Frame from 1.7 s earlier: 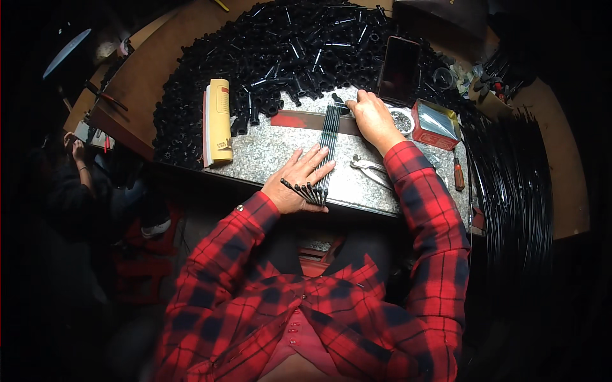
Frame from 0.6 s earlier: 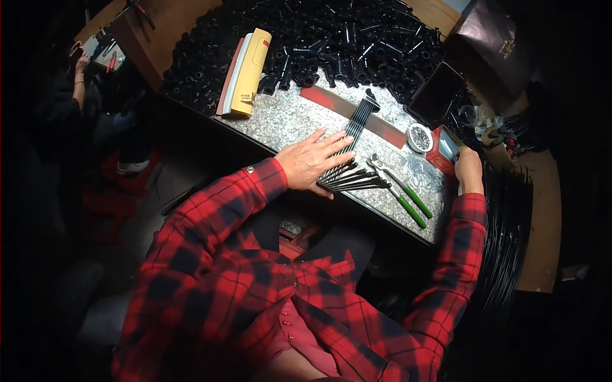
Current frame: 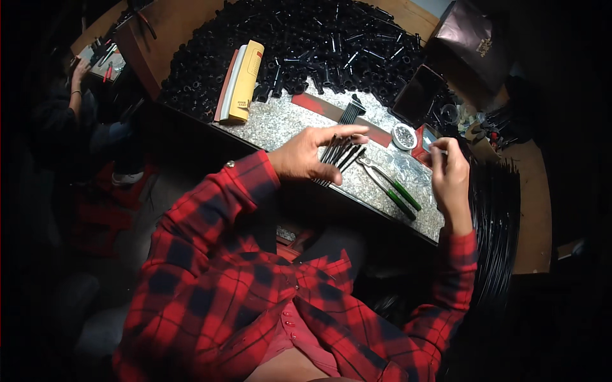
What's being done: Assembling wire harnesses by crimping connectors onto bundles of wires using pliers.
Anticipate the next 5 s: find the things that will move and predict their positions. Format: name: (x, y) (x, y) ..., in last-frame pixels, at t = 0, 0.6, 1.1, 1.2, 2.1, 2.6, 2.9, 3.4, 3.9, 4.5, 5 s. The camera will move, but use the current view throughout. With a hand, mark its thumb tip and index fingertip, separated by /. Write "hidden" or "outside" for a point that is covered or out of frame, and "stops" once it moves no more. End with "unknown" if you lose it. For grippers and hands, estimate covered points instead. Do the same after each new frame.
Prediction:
bundle of black metal ribs: (335, 153) (331, 161) (332, 165) (333, 166) (337, 166) (336, 168) (338, 169) (328, 184) (360, 217) (317, 135) (318, 172)
thin silver wire: hidden (375, 162) (373, 163) (374, 163) (387, 172) (381, 174) (378, 175) hidden hidden hidden hidden
left hand: (344, 193)/(365, 134) (355, 168)/(369, 154) (359, 174)/(372, 159) (360, 175)/(373, 159) (364, 187)/(376, 172) (363, 195)/(378, 176) (362, 198)/(378, 176) (333, 207)/(350, 172) (341, 219)/(361, 191) (329, 119)/(330, 123) (296, 150)/(306, 148)
right hand: (435, 153)/(435, 149) (404, 187)/(393, 163) (406, 189)/(388, 166) (404, 188)/(388, 164) (414, 189)/(410, 172) (410, 186)/(401, 174) (403, 189)/(396, 173) (361, 195)/(358, 180) (504, 244)/(516, 201) (358, 205)/(380, 163) (369, 175)/(345, 164)

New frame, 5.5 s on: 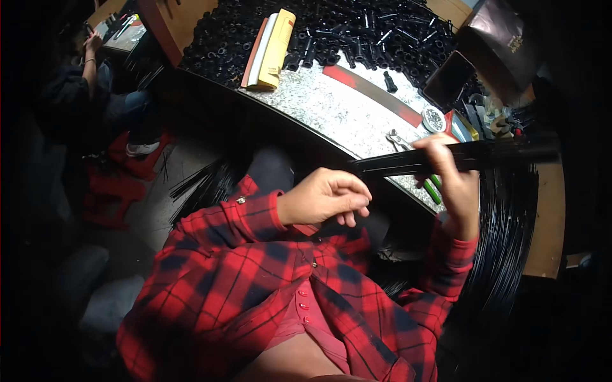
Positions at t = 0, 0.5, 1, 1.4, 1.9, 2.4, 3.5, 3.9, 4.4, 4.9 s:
bundle of black metal ribs: (445, 159) (366, 172) (352, 187) (362, 201) (335, 196) (336, 189) (333, 194) stops
small black plastic notched cap: hidden hidden hidden hidden hidden hidden (346, 102) (344, 110) (341, 126) (346, 131)
left hand: (361, 201)/(369, 201) (374, 125)/(383, 97) (406, 154)/(425, 124) (397, 227)/(430, 168) (315, 43)/(314, 35) (309, 38)/(312, 36) (349, 110)/(356, 102) (343, 111)/(352, 99) (341, 122)/(354, 110) (343, 126)/(356, 116)
right hand: (438, 141)/(421, 144) (339, 182)/(345, 184) (337, 199)/(331, 185) (352, 165)/(339, 167) (346, 163)/(342, 166) (347, 161)/(341, 165) unknown

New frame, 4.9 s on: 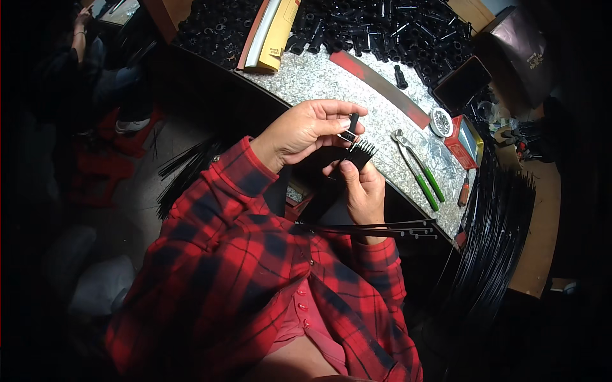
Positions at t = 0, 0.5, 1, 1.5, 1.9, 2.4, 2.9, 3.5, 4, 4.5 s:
thin silver wire: (358, 144) (354, 142) (350, 144) (352, 155) (354, 156) (352, 151) (358, 150) (363, 150) (367, 150) hidden
small black plastic notched cap: (351, 128) (354, 133) (355, 136) (348, 143) (350, 144) (342, 139) (350, 138) (364, 140) (367, 143) (377, 148)
black plastic runner sleeve: (400, 77) (400, 77) (400, 77) (400, 77) (400, 77) (400, 77) (400, 77) (400, 77) (403, 72) (404, 125)
left hand: (349, 123)/(364, 113) (345, 134)/(362, 126) (347, 153)/(360, 138) (338, 157)/(351, 147) (339, 160)/(353, 147) (327, 140)/(347, 146) (336, 139)/(355, 143) (350, 143)/(373, 146) (355, 146)/(378, 149) (362, 151)/(386, 158)
right hand: (345, 161)/(334, 164) (343, 164)/(334, 164) (335, 168)/(337, 165) (334, 174)/(332, 169) (330, 175)/(332, 178) (332, 171)/(332, 177) (336, 168)/(336, 170) (410, 122)/(415, 127) (401, 74)/(408, 65) (410, 119)/(414, 100)

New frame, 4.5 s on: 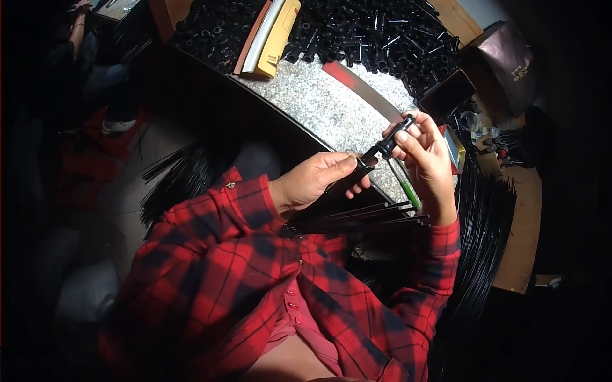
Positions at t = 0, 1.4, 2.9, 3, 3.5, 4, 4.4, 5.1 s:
bundle of black metal ribs: (316, 206) (319, 220) (322, 205) (321, 204) (319, 198) (317, 199) (321, 197) (318, 193)
small black plastic notched cap: (368, 157) (366, 166) (346, 157) (345, 157) (337, 152) (335, 154) hidden hidden
black plastic runner sleeve: (395, 136) (382, 154) (362, 137) (358, 136) (348, 129) (344, 128) (344, 136) (336, 140)
left hand: (355, 159)/(376, 166) (358, 170)/(374, 178) (341, 155)/(358, 162) (338, 152)/(355, 160) (335, 147)/(353, 149) (330, 149)/(348, 148) (332, 162)/(351, 160) (334, 154)/(352, 148)
right hand: (402, 131)/(405, 112) (379, 156)/(396, 128) (350, 172)/(362, 152) (349, 168)/(366, 149) (336, 169)/(333, 179) (336, 172)/(334, 181) (342, 175)/(334, 186) (337, 171)/(336, 187)

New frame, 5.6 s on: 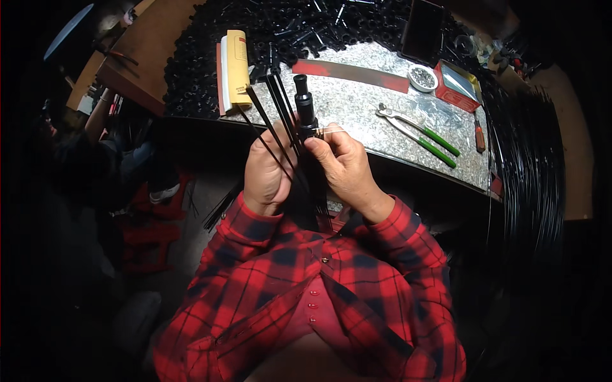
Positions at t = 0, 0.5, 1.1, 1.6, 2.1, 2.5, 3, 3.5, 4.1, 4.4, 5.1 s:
bundle of black metal ribs: (306, 177) (278, 176) (277, 183) (282, 176) (274, 182) (274, 181) (245, 149) (259, 161) (269, 172) (291, 187) (284, 192)
thin silver wire: (321, 132) (287, 136) (284, 139) (282, 126) (272, 136) (274, 138) hidden hidden hidden (307, 152) (294, 153)
black plastic runner sleeve: (304, 101) (265, 107) (259, 115) (262, 110) (243, 122) (242, 129) (251, 147) (204, 139) (230, 151) (284, 151) (275, 141)
green-handled pliers: (417, 133) (417, 133) (417, 133) (417, 133) (417, 133) (417, 133) (417, 133) (418, 134) (398, 127) (383, 145) (354, 151)
left hand: (279, 130)/(299, 114) (272, 137)/(270, 121) (268, 148)/(266, 128) (281, 138)/(274, 116) (269, 144)/(258, 126) (272, 148)/(263, 137) (279, 147)/(271, 132) (250, 141)/(245, 138) (276, 160)/(265, 162) (314, 166)/(299, 161) (321, 172)/(297, 137)
right hand: (308, 145)/(321, 153) (277, 151)/(286, 148) (279, 159)/(292, 160) (277, 152)/(290, 153) (272, 158)/(282, 157) (275, 160)/(280, 155) (285, 163)/(285, 148) (411, 148)/(422, 139) (402, 142)/(413, 142) (384, 172)/(405, 166) (370, 157)/(380, 146)

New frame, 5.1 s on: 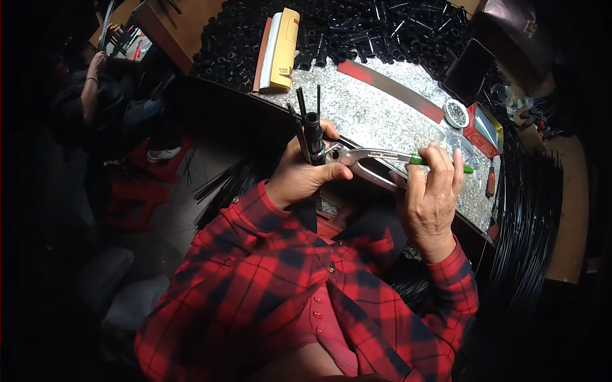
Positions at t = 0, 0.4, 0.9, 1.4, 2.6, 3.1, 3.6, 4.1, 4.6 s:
bundle of black metal ribs: (308, 186) (306, 181) (305, 180) (311, 192) (309, 191) (313, 184) (317, 193) (307, 173) (301, 170)
thin silver wire: (329, 150) (326, 159) (325, 165) (334, 175) (327, 169) (336, 171) (340, 180) (322, 155) hidden
black plastic runner sleeve: (313, 133) (307, 140) (305, 143) (320, 154) (313, 152) (321, 154) (332, 164) (307, 134) (295, 132)
green-handled pliers: (387, 165) (371, 187) (357, 205) (363, 223) (361, 205) (377, 204) (378, 206) (372, 192) (416, 174)
left hand: (352, 177)/(334, 135) (336, 194)/(336, 146) (335, 203)/(334, 168) (338, 215)/(340, 179) (339, 210)/(334, 148) (339, 214)/(337, 152) (352, 219)/(334, 166) (312, 177)/(320, 151) (326, 176)/(312, 154)
right hand: (400, 175)/(413, 168) (383, 200)/(390, 189) (362, 230)/(365, 202) (370, 255)/(367, 247) (369, 231)/(378, 233) (396, 218)/(412, 215) (397, 217)/(417, 215) (385, 224)/(400, 214) (426, 192)/(444, 197)

